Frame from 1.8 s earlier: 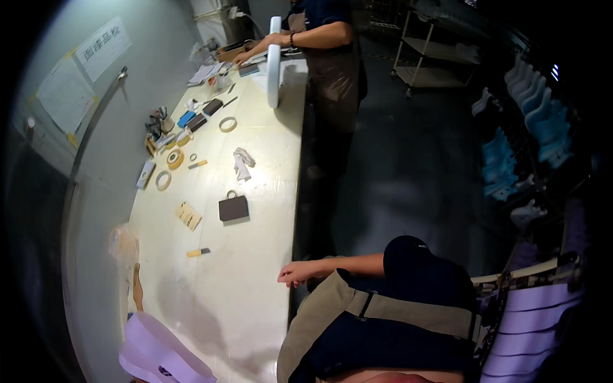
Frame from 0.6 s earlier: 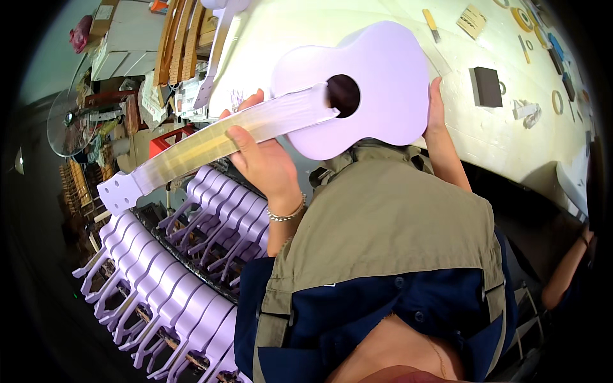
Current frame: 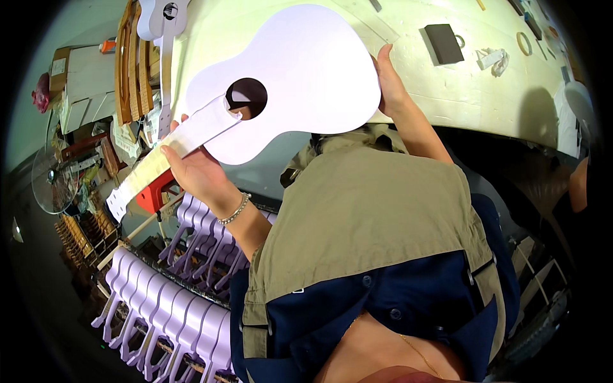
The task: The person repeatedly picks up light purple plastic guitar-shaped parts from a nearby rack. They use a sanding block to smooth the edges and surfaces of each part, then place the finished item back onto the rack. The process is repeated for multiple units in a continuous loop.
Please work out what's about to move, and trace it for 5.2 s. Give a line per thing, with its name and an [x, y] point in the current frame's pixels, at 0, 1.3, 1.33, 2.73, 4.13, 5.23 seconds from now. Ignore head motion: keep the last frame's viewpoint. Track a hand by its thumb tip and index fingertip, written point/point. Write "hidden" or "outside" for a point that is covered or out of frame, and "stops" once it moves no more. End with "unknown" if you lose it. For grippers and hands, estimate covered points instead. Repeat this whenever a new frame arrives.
light purple ukulele: [235, 107] [254, 107] [255, 106] [232, 136] [246, 150] [238, 133]
left hand: [161, 148]/[167, 129] [227, 127]/[170, 129] [247, 126]/[175, 128] [169, 178]/[170, 160] [181, 162]/[179, 154] [170, 164]/[182, 152]
right hand: [390, 41]/[347, 49] [405, 59]/[366, 57] [406, 58]/[367, 56] [353, 92]/[350, 57] [343, 120]/[348, 53] [349, 108]/[364, 45]

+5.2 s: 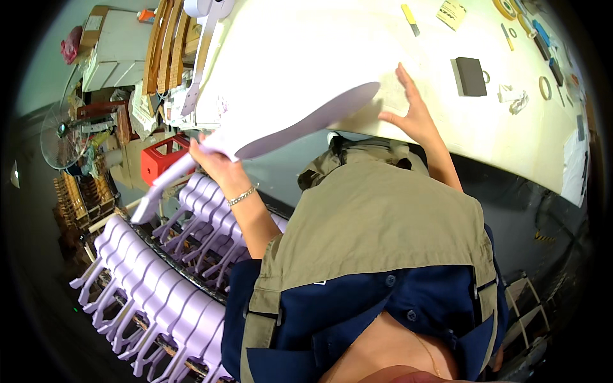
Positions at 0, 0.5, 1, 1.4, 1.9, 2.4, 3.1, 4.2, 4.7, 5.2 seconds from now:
light purple ukulele: [263, 124] [290, 169] [302, 178] [294, 185] [296, 177] [264, 122] [274, 120] [324, 93] [332, 83] [237, 114]
left hand: [192, 140]/[205, 132] [265, 155]/[278, 144] [267, 157]/[278, 147] [260, 150]/[271, 141] [260, 147]/[270, 138] [209, 162]/[219, 146] [202, 152]/[211, 131] [243, 112]/[231, 75] [223, 115]/[218, 71] [210, 76]/[209, 73]
right hand: [375, 120]/[398, 65] [336, 196]/[324, 96] [344, 202]/[330, 116] [340, 207]/[308, 181] [341, 196]/[313, 159] [402, 81]/[361, 69] [422, 85]/[383, 79] [434, 86]/[414, 76] [436, 90]/[410, 80] [412, 81]/[375, 93]

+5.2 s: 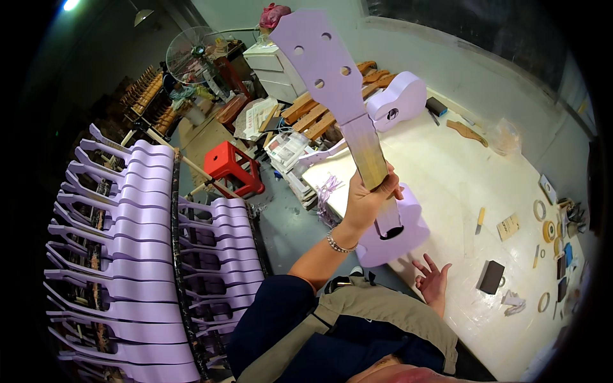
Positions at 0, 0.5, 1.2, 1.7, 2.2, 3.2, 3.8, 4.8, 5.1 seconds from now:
light purple ukulele: [385, 206] [381, 199] [428, 229] [421, 235] [421, 254] [436, 199] [446, 201] [449, 213] [451, 217]
purple masking tape strip: hidden hidden hidden hidden [483, 179] [425, 211] [389, 246] [394, 233] [393, 222]
left hand: [394, 177]/[391, 174] [398, 168]/[390, 155] [464, 151]/[451, 131] [470, 156]/[458, 146] [479, 188]/[469, 176] [399, 250]/[389, 249] [337, 243]/[336, 246] [339, 230]/[343, 230] [315, 208]/[320, 208]
right hand: [454, 261]/[424, 256] [450, 248]/[440, 236] [424, 193]/[439, 172] [420, 199]/[438, 175] [434, 219]/[451, 185] [469, 196]/[457, 161] [459, 169]/[463, 155] [464, 185]/[464, 170] [464, 199]/[462, 172]

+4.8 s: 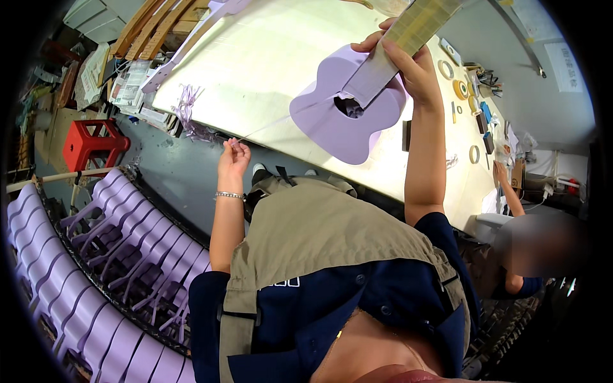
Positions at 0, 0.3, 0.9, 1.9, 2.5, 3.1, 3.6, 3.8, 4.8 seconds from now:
light purple ukulele: [369, 81] [376, 87] [399, 99] [368, 99] [357, 97] [365, 98] [382, 117] [389, 115] [351, 129]
purple masking tape strip: [285, 118] [280, 108] [75, 150] hidden hidden hidden hidden hidden hidden
purple masking tape strip: hidden hidden hidden hidden outside [372, 3] [264, 92] [225, 138] hidden
left hand: [222, 142]/[226, 140] [184, 133]/[190, 129] [28, 195]/[28, 189] [205, 77]/[195, 75] outside outside [168, 60]/[171, 64] [136, 126]/[136, 130] [316, 89]/[320, 90]
right hand: [387, 45]/[377, 28] [395, 62]/[377, 29] [422, 89]/[399, 54] [392, 80]/[379, 56] [357, 84]/[348, 49] [369, 79]/[370, 42] [410, 104]/[407, 59] [425, 92]/[442, 72] [337, 92]/[323, 96]

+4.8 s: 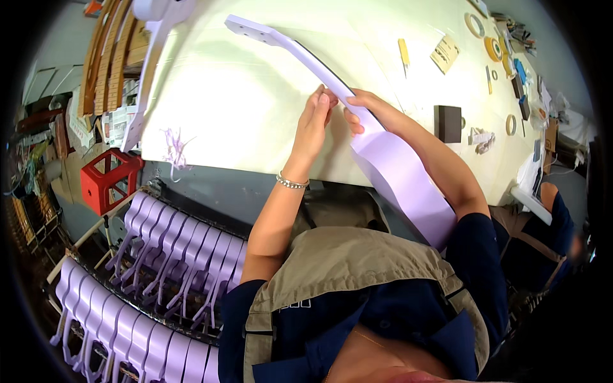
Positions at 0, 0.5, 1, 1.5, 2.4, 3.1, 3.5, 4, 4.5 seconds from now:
yellow-handled scraper knife: [404, 56] [404, 56] [404, 58] [359, 26] [324, 23] [357, 53] [373, 70] [400, 103] [409, 113]
left hand: [320, 95]/[325, 87] [360, 105]/[353, 97] [373, 128]/[347, 95] [381, 131]/[349, 94] [376, 118]/[355, 96] [353, 106]/[354, 94] [345, 104]/[355, 94] stops
right hand: [348, 96]/[331, 100] [399, 57]/[408, 62] [400, 50]/[406, 53] [352, 36]/[348, 38] [315, 43]/[312, 40] [346, 70]/[344, 66] [361, 85]/[359, 82] [390, 117]/[385, 113] [398, 129]/[394, 124]

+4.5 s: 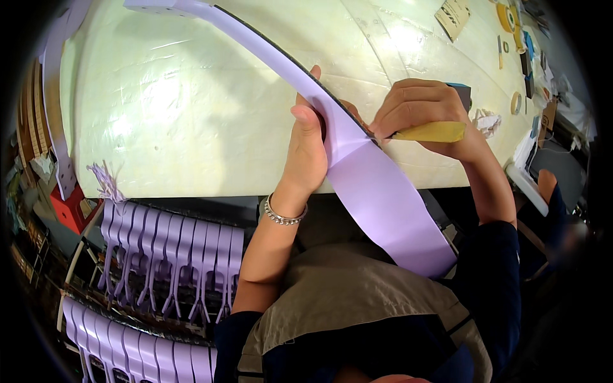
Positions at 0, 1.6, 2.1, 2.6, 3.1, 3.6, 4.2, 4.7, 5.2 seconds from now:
light purple ukulele: [352, 153] [348, 149] [351, 149] [350, 147] [346, 145] [339, 146] [402, 210] [475, 272] hidden
dark sanding block with blue end: [461, 95] [420, 128] [403, 119] [340, 74] [250, 14] [341, 88] [424, 5] [522, 96] [548, 138]
yellow-handled scraper knife: [420, 133] [405, 23] stops
left hand: [296, 109]/[316, 72] [303, 92]/[318, 73] [305, 91]/[315, 74] [308, 93]/[344, 85] [318, 99]/[325, 76] [320, 101]/[326, 79] [385, 148]/[358, 87] [498, 228]/[478, 110] [492, 42]/[520, 35]
right hand: [393, 139]/[388, 133] [402, 156]/[397, 113] [389, 141]/[383, 100] [332, 67]/[324, 34] [252, 6]/outside [352, 90]/[343, 49] outside [530, 73]/[517, 43] [548, 134]/[547, 108]

